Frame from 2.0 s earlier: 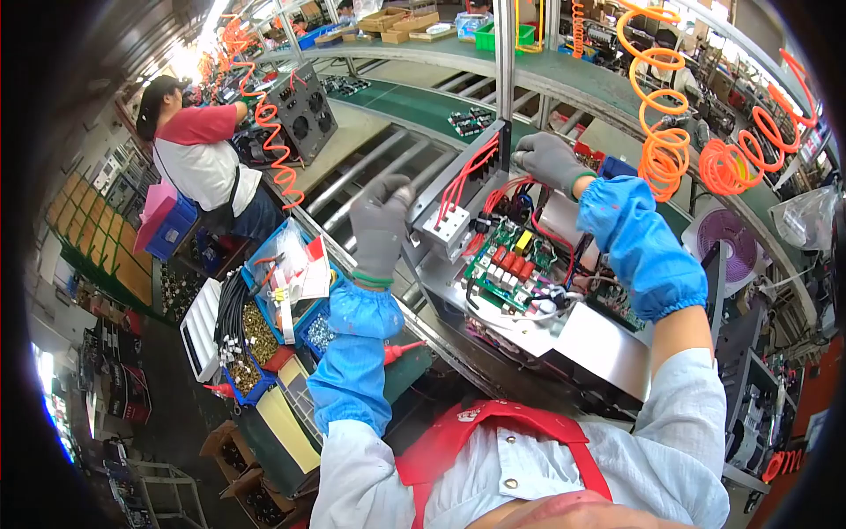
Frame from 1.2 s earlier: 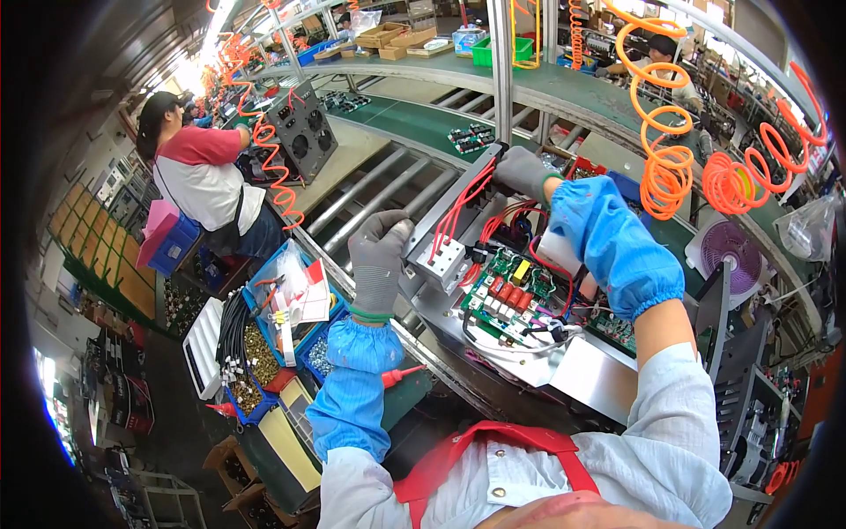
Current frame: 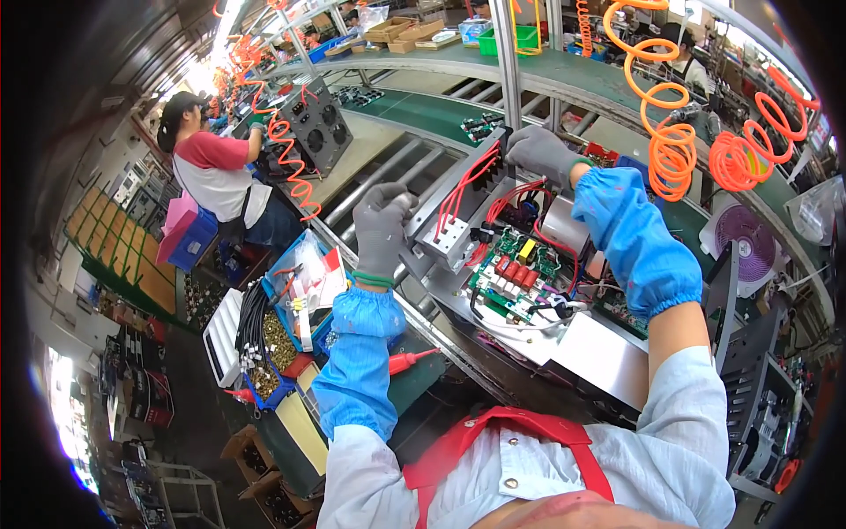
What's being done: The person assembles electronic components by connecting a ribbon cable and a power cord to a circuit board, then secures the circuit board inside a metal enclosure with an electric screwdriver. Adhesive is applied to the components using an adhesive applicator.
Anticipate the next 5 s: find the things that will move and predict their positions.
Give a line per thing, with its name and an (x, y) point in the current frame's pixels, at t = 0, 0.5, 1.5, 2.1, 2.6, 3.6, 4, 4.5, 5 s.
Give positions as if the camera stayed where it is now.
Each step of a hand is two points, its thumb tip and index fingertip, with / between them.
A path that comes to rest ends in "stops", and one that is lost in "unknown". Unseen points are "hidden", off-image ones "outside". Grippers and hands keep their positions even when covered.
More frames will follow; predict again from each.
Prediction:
left hand: (402, 193)/(401, 187) (403, 199)/(403, 194) (443, 184)/(451, 178) (407, 205)/(409, 201) (402, 211)/(405, 205) (347, 344)/(342, 339) (316, 331)/(322, 327) (414, 255)/(412, 244) (432, 257)/(432, 240)
right hand: (508, 162)/(505, 154) (494, 169)/(497, 162) (464, 200)/(468, 180) (490, 171)/(498, 163) (495, 164)/(502, 166) (501, 164)/(503, 167) (499, 164)/(500, 167) (444, 258)/(444, 266) (458, 250)/(450, 248)

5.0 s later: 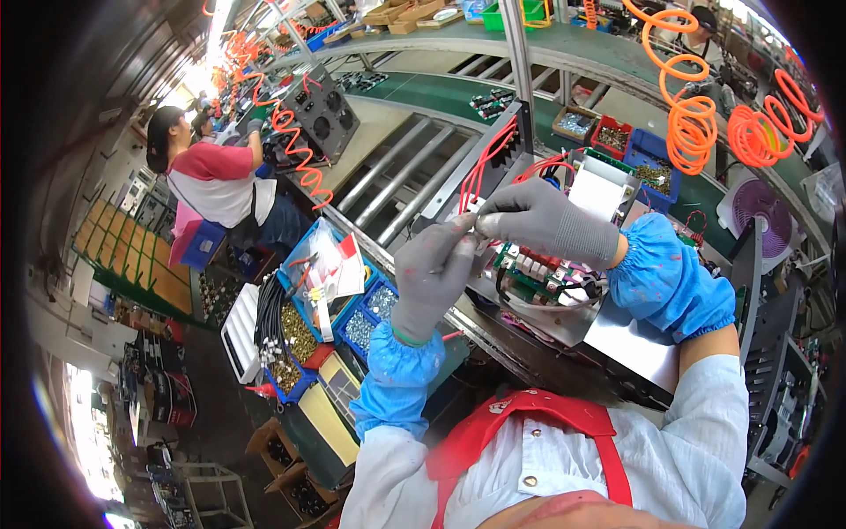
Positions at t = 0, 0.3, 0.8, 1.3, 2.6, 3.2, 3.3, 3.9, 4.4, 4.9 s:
left hand: (461, 237)/(460, 219) (395, 214)/(400, 207) (450, 236)/(448, 223) (436, 224)/(443, 216) (410, 180)/(410, 168) (425, 205)/(433, 191) (428, 205)/(434, 190) (418, 202)/(427, 192) stops
right hand: (489, 229)/(479, 227) (523, 151)/(528, 151) (511, 147)/(521, 149) (513, 149)/(517, 150) (520, 158)/(524, 155) (523, 141)/(529, 139) stops

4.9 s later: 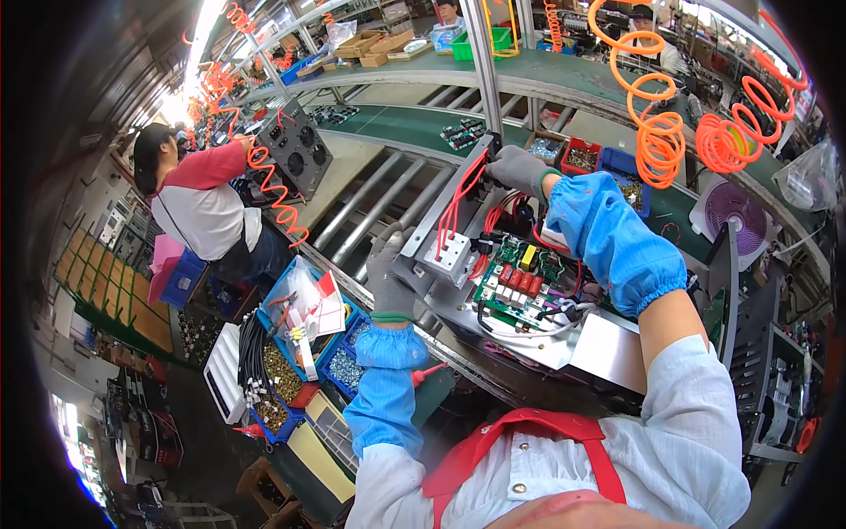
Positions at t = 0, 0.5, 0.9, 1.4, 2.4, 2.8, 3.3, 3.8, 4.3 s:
left hand: (396, 235)/(399, 225) (398, 238)/(400, 227) (400, 223)/(401, 210) (444, 213)/(434, 191) (438, 215)/(430, 218) (463, 231)/(426, 217) stops
right hand: (490, 171)/(499, 174) (496, 175)/(497, 177) (477, 191)/(474, 187) (483, 205)/(480, 205) (489, 167)/(498, 172) (492, 165)/(500, 162) (489, 169)/(492, 172) (493, 166)/(497, 161) (491, 166)/(496, 172)

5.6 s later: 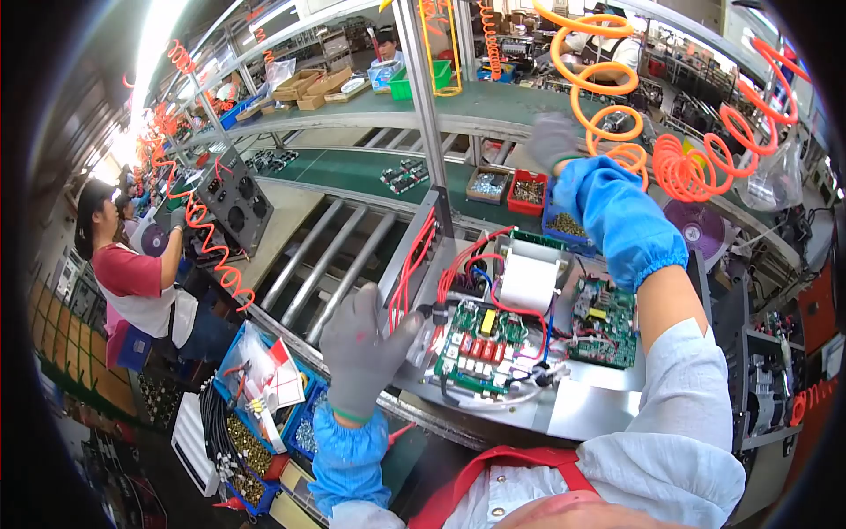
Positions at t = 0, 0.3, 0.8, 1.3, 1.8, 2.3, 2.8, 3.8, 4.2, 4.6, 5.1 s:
powered screwdriver: hidden (614, 122) (606, 153) (538, 191) (641, 267) (617, 248) (608, 243) (602, 244) (607, 250) stops
left hand: (412, 321)/(374, 305) (415, 319)/(372, 292) (417, 315)/(378, 297) (442, 250)/(453, 255) (641, 225)/(644, 257) (436, 226)/(405, 210) (417, 233)/(401, 224) (424, 235)/(396, 221) (418, 246)/(393, 224) stops
right hand: (529, 140)/(535, 137) (599, 135)/(604, 139) (591, 145)/(595, 150) (592, 234)/(583, 166) (654, 288)/(637, 213) (623, 272)/(591, 212) (615, 271)/(583, 215) (610, 272)/(573, 216) (618, 276)/(579, 219) (613, 280)/(576, 220) (608, 283)/(573, 220)

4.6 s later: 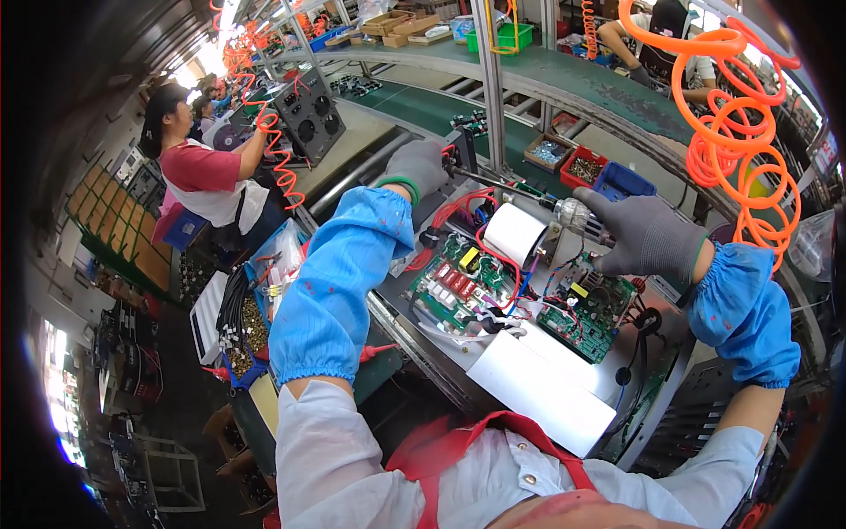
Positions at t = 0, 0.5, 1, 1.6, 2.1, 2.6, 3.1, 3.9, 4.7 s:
red adhesive bottle: (370, 353) (370, 353) (370, 353) (370, 353) (370, 353) (370, 353) (370, 353) (365, 328) (480, 208)
powered screwdriver: (586, 221) (585, 223) (587, 234) (580, 237) (705, 194) (683, 157) (677, 149) (653, 119) (653, 119)
left hand: (445, 179)/(429, 157) (445, 177)/(431, 158) (432, 165)/(426, 153) (424, 167)/(425, 151) (426, 171)/(417, 159) (405, 200)/(390, 176) (332, 334)/(329, 322) (368, 340)/(391, 320) (467, 193)/(484, 199)
right hand: (607, 265)/(587, 193) (601, 266)/(585, 192) (597, 278)/(588, 203) (589, 280)/(578, 205) (686, 196)/(679, 181) (672, 129)/(677, 129) (653, 156)/(656, 133) (415, 343)/(440, 327) (478, 184)/(490, 209)

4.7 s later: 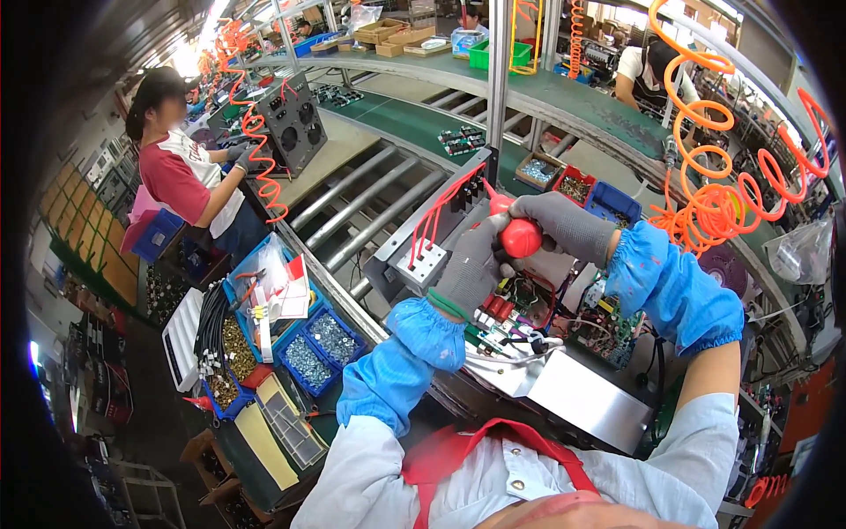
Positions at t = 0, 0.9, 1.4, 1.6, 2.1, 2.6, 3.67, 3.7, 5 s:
red adhesive bottle: (516, 231) (517, 236) (512, 243) (515, 245) (507, 261) (382, 274) (454, 261) (430, 271) (354, 362)
left hand: (500, 216)/(514, 223) (498, 221)/(510, 227) (493, 228)/(508, 235) (495, 231)/(509, 236) (490, 247)/(505, 250) (409, 279)/(394, 251) (468, 274)/(465, 230) (437, 283)/(439, 232) (479, 161)/(485, 165)
right hand: (517, 208)/(523, 233) (514, 209)/(517, 230) (508, 225)/(510, 233) (513, 225)/(513, 236) (505, 237)/(517, 256) (485, 148)/(500, 153) (473, 186)/(473, 153) (476, 187)/(477, 152) (622, 368)/(637, 341)

